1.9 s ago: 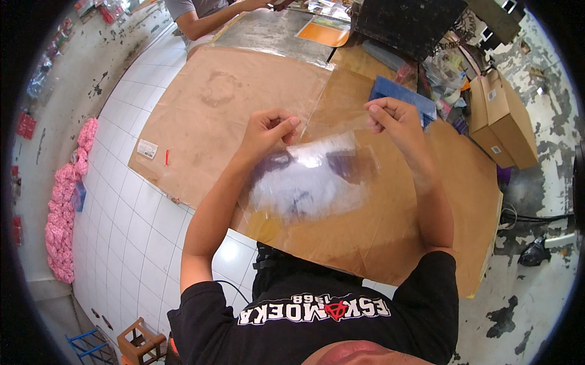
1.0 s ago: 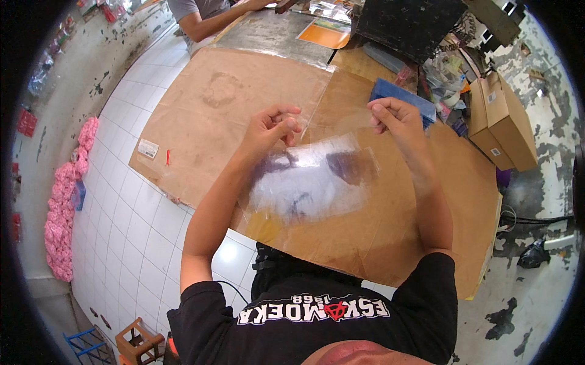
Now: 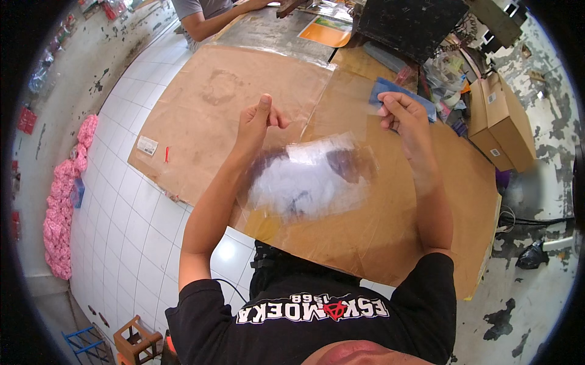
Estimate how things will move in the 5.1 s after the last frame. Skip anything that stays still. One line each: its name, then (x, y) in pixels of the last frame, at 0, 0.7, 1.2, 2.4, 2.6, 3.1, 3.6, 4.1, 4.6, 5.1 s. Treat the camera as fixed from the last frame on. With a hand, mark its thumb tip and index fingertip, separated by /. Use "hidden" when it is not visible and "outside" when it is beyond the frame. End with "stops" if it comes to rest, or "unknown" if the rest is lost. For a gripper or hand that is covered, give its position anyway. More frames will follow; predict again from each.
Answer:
clear plastic sheet: (331, 105) (338, 116) (338, 115) (335, 127) (336, 124) (334, 119) (274, 128) (265, 115) stops
left hand: (272, 102)/(281, 102) (295, 116)/(304, 113) (291, 117)/(300, 108) (299, 127)/(302, 126) (296, 125)/(298, 124) (283, 99)/(296, 115) (243, 117)/(245, 135) (235, 106)/(237, 120) (234, 105)/(236, 119) (231, 108)/(234, 118)
right hand: (389, 98)/(380, 100) (380, 102)/(370, 105) (377, 103)/(369, 106) (371, 107)/(364, 108) (378, 103)/(372, 102) (373, 107)/(366, 109) (302, 104)/(308, 117) (289, 96)/(295, 105) stops

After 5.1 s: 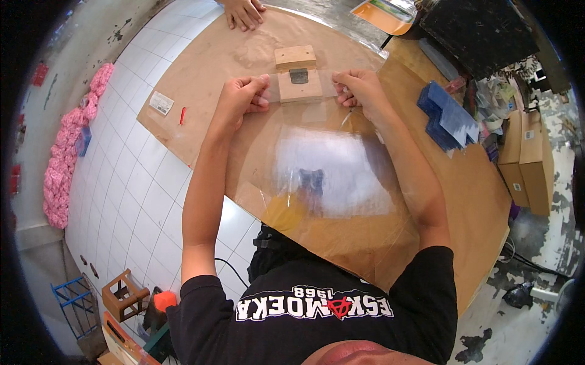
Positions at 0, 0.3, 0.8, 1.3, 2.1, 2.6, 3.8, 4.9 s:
left hand: (266, 75)/(267, 87) (261, 76)/(262, 80) (260, 80)/(256, 76) (256, 81)/(252, 76) stops
right hand: (335, 75)/(337, 84) (336, 73)/(338, 82) (336, 75)/(338, 82) (341, 75)/(341, 80) (344, 77)/(340, 76) stops

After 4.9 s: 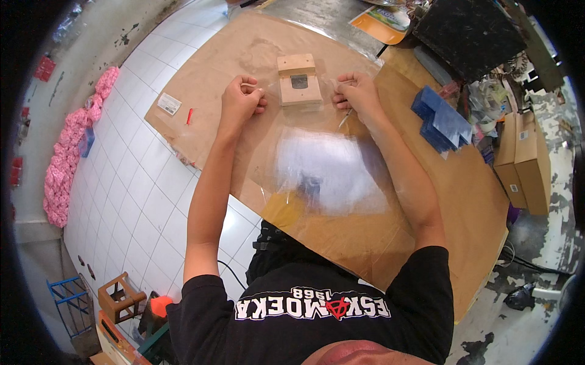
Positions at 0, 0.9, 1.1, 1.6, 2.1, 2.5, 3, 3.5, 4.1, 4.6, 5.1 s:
clear plastic sheet: hidden hidden hidden hidden (348, 164) (363, 159) (356, 199) (366, 197) (362, 173) (351, 185) (355, 171)
left hand: (261, 90)/(256, 84) (256, 83)/(253, 77) (250, 76)/(247, 70) (335, 191)/(333, 163) (335, 191)/(334, 162) (332, 192)/(328, 160) (340, 183)/(355, 153) (366, 200)/(370, 178) (321, 173)/(332, 157) (323, 158)/(334, 157) (311, 151)/(325, 148)
right hand: (338, 86)/(340, 80) (357, 73)/(361, 62) (379, 93)/(382, 75) (370, 191)/(365, 149) (380, 166)/(378, 154) (409, 143)/(410, 139) (375, 215)/(380, 198) (382, 183)/(377, 178) (397, 163)/(389, 163) (378, 182)/(374, 184) (392, 166)/(394, 150)

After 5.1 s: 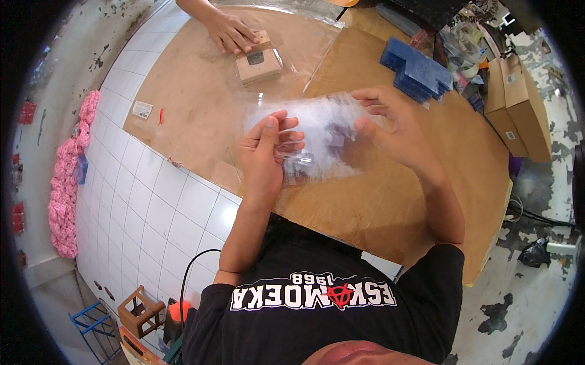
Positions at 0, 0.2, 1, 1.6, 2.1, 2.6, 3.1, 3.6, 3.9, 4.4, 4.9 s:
clear plastic sheet: (320, 130) (330, 144) (331, 141) (334, 107) (333, 108) (333, 106) (332, 101) (334, 95) (331, 94) stops
left hand: (270, 120)/(286, 115) (311, 138)/(322, 135) (314, 127)/(310, 121) (311, 100)/(305, 103) (309, 101)/(305, 103) (307, 92)/(304, 99) (295, 77)/(298, 84) (294, 74)/(295, 79) (296, 74)/(295, 79) (296, 74)/(296, 80) (293, 71)/(293, 76)
right hand: (357, 117)/(358, 102) (347, 140)/(344, 130) (357, 140)/(358, 137) (360, 105)/(361, 110) (359, 105)/(360, 110) (361, 105)/(362, 110) (369, 94)/(364, 102) (372, 93)/(368, 95) (412, 78)/(416, 71) (417, 83)/(420, 77) (416, 73)/(418, 68)

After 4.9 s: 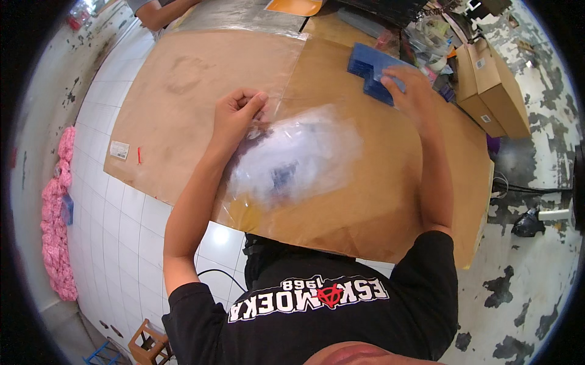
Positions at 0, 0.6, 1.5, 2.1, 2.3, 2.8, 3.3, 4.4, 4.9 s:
clear plastic sheet: (300, 109) (301, 103) (302, 111) (239, 108) (221, 96) (211, 85) stops
left hand: (262, 95)/(262, 101) (249, 88)/(254, 92) (262, 98)/(263, 100) (197, 101)/(204, 114) (183, 94)/(188, 106) (181, 86)/(185, 96) (177, 85)/(183, 94) stops
right hand: (384, 79)/(386, 72) (366, 76)/(344, 91) (344, 94)/(339, 100) (273, 76)/(279, 90) (247, 68)/(253, 78) (236, 59)/(241, 68) stops

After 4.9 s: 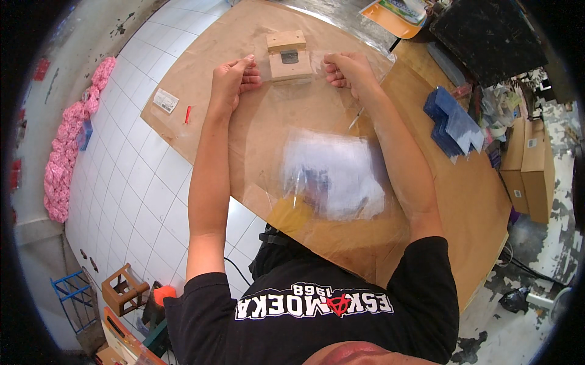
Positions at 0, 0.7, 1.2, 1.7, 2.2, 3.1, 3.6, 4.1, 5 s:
left hand: (252, 56)/(255, 65) (253, 59)/(255, 66) (252, 56)/(254, 64) (251, 55)/(254, 64) (250, 56)/(254, 64) (256, 69)/(244, 60) (235, 56)/(232, 49) (321, 184)/(316, 161) (343, 199)/(341, 167)
right hand: (328, 56)/(326, 64) (328, 57)/(328, 64) (328, 56)/(327, 64) (329, 54)/(327, 62) (329, 55)/(327, 63) (328, 65)/(336, 58) (390, 58)/(390, 43) (385, 209)/(397, 177) (382, 200)/(398, 169)

